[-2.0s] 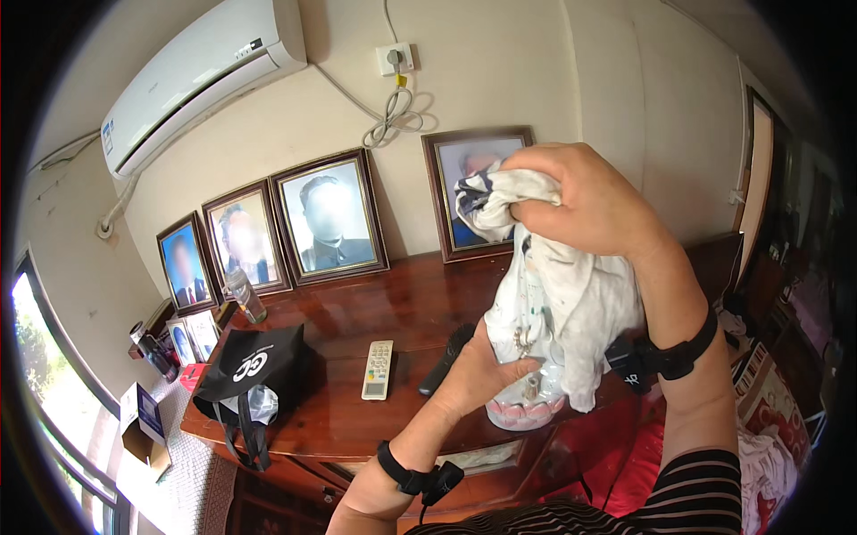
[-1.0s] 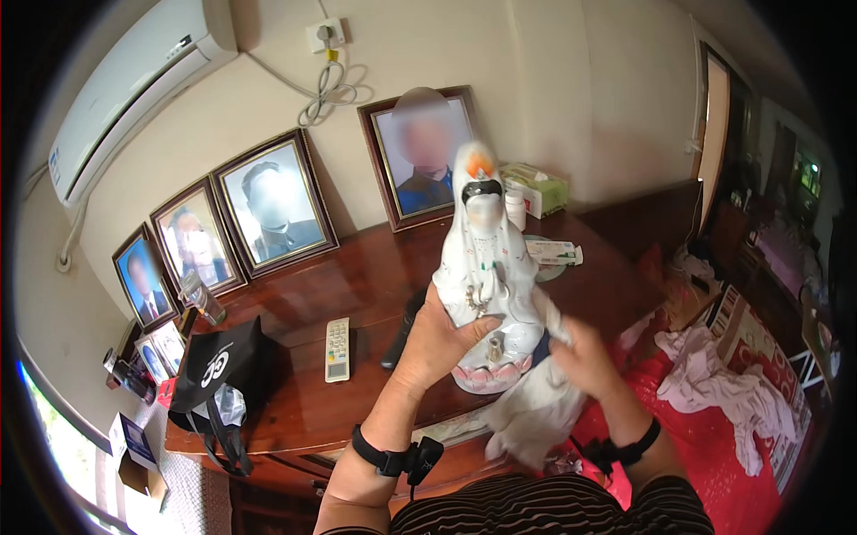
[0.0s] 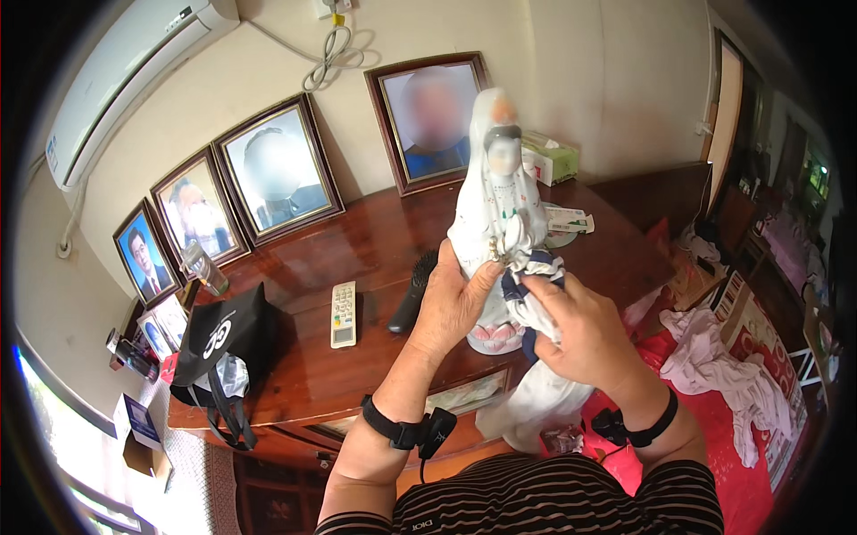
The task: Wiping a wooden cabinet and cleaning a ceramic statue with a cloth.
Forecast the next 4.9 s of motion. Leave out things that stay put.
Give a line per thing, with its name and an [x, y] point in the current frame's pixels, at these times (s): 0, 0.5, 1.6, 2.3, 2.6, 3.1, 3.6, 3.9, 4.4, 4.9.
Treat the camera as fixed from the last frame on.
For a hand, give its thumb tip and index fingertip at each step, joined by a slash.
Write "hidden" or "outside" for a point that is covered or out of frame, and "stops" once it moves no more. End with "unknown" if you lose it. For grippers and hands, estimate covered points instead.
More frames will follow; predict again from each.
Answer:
white ceramic statue: [498, 227] [492, 226] [500, 224] [501, 229] [502, 234] [509, 212] [491, 225] [498, 229] [494, 234] [485, 232]
white and navy cloth: [540, 341] [541, 320] [547, 329] [521, 169] [527, 249] [510, 300] [549, 247] [554, 257] [562, 327] [567, 286]
left hand: [499, 260]/[471, 233] [489, 254]/[466, 233] [493, 252]/[471, 228] [512, 275]/[474, 238] [507, 268]/[483, 232] [504, 279]/[499, 248] [510, 277]/[476, 236] [513, 282]/[478, 235] [500, 283]/[435, 223] [503, 276]/[463, 229]
right hand: [541, 330]/[528, 273] [532, 321]/[522, 275] [547, 330]/[540, 286] [537, 158]/[504, 119] [477, 215]/[477, 200] [520, 309]/[504, 292] [505, 95]/[469, 89] [510, 134]/[478, 150] [532, 230]/[513, 237] [560, 242]/[555, 214]

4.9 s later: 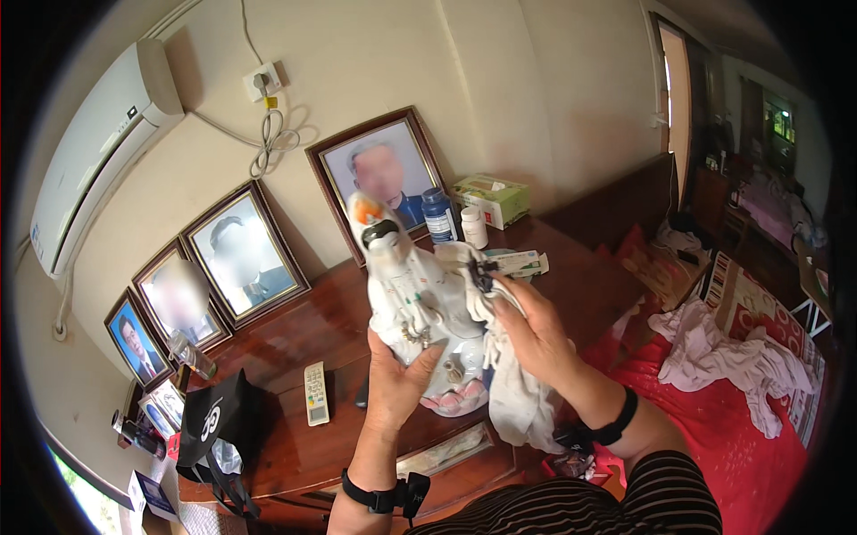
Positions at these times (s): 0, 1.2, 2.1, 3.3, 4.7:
white ceramic statue: [422, 310] [429, 301] [412, 313] [417, 307] [284, 243]
white and navy cloth: [509, 350] [507, 366] [513, 356] [485, 418] [461, 381]
left hand: [445, 350]/[402, 311] [442, 355]/[364, 294] [444, 355]/[365, 277] [463, 364]/[399, 274] [263, 187]/[264, 192]
right hand: [494, 309]/[487, 280] [493, 316]/[485, 295] [498, 339]/[494, 314] [493, 356]/[479, 338] [471, 373]/[459, 366]

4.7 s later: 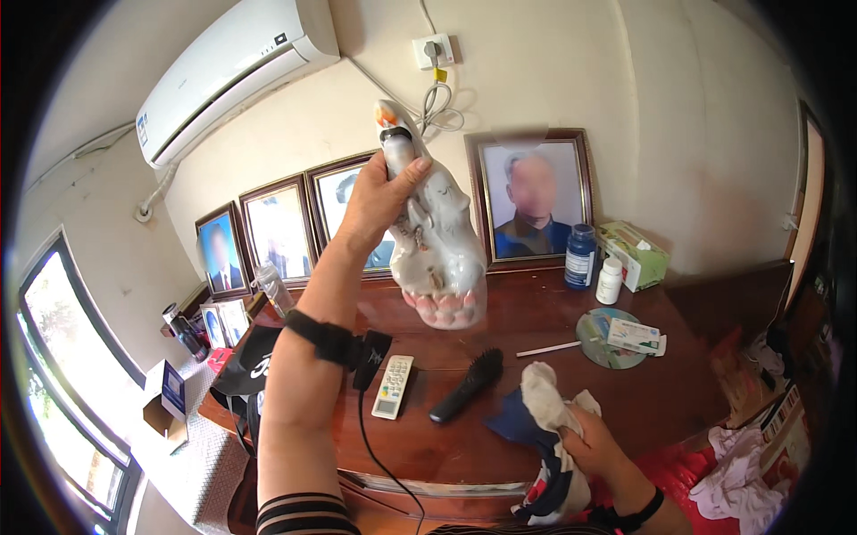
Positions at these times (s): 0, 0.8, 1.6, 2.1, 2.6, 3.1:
white ceramic statue: [431, 227] [452, 228] [456, 228] stops
white and navy cloth: [546, 435] [562, 416] [568, 416] [567, 416] [566, 418] [570, 429]
left hand: [427, 160]/[424, 164] [459, 186]/[446, 185] [458, 222]/[422, 203] [460, 255]/[431, 230] stops
right hand: [560, 432]/[551, 419] [580, 427]/[574, 406] [585, 428]/[582, 408] [582, 428]/[580, 409] [580, 431]/[579, 409] [580, 424]/[581, 404]

